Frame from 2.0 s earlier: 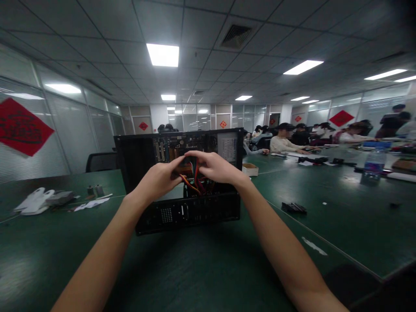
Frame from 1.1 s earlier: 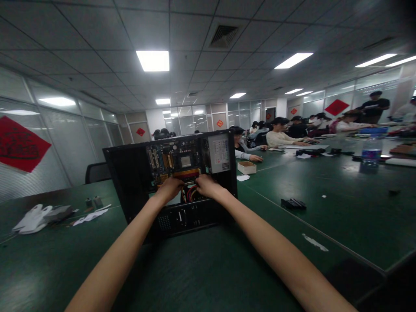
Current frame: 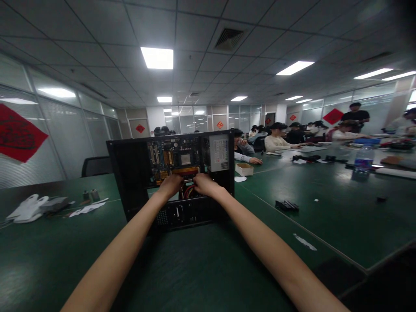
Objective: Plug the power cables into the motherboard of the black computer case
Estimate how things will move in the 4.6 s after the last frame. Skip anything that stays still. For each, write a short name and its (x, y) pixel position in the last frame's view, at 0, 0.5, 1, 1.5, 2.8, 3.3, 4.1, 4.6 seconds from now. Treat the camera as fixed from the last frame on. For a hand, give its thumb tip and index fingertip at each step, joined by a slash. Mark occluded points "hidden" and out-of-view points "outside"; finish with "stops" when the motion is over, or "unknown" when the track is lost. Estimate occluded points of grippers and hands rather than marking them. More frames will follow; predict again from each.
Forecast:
left hand: (182, 183)/(183, 185) (181, 183)/(183, 185) (182, 184)/(186, 185) (182, 182)/(184, 185) (181, 183)/(184, 186) (181, 181)/(183, 184) (177, 194)/(173, 205) (178, 197)/(174, 205)
right hand: (196, 187)/(195, 186) (190, 183)/(188, 183) (190, 182)/(185, 182) (190, 182)/(185, 181) (196, 181)/(192, 183) (194, 181)/(193, 183) (213, 198)/(214, 197) (213, 198)/(214, 197)

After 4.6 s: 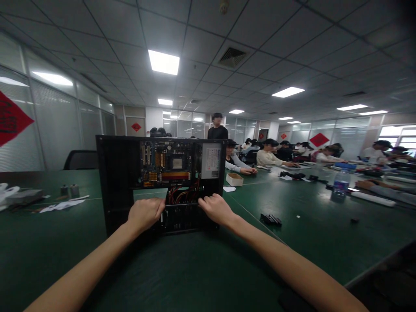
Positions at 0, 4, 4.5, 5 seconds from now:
black computer case: (162, 185) (120, 205) (122, 204) (146, 195)
right hand: (200, 205)/(202, 204) (68, 272)/(75, 258) (98, 276)/(105, 264) (110, 260)/(120, 246)

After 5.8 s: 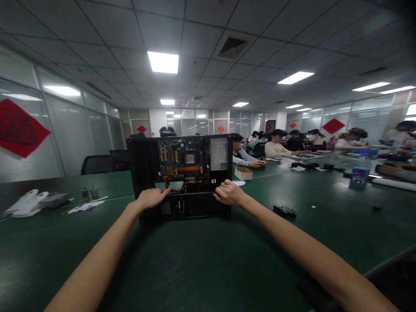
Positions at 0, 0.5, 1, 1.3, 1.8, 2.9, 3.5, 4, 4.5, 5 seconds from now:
bundle of multicolored power cables: (192, 185) (192, 185) (192, 185) (177, 190) (179, 179) (184, 182) (186, 189) (193, 188) stops
left hand: (171, 190)/(161, 200) (172, 207)/(166, 211) (168, 208)/(160, 212) (164, 209)/(161, 211) (176, 198)/(174, 195) (181, 177)/(183, 176) (184, 183)/(187, 183) (185, 182)/(189, 180) (185, 185)/(189, 186) (185, 185)/(188, 186)
right hand: (213, 194)/(220, 195) (214, 197)/(223, 196) (201, 198)/(206, 196) (172, 198)/(176, 193) (181, 184)/(188, 188) (179, 183)/(183, 191) (192, 179)/(188, 179) (201, 182)/(199, 181) (200, 186)/(197, 184) (201, 187)/(198, 184)

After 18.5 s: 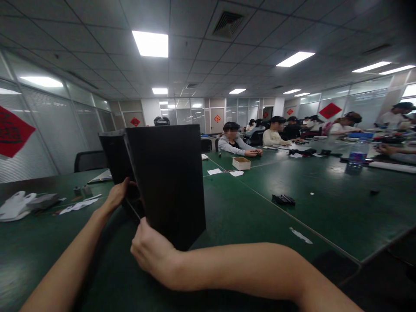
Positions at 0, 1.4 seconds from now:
black computer case: (158, 186) (175, 176)
left hand: (132, 179)/(137, 189) (172, 203)/(160, 207)
right hand: (136, 254)/(139, 244) (213, 192)/(221, 191)

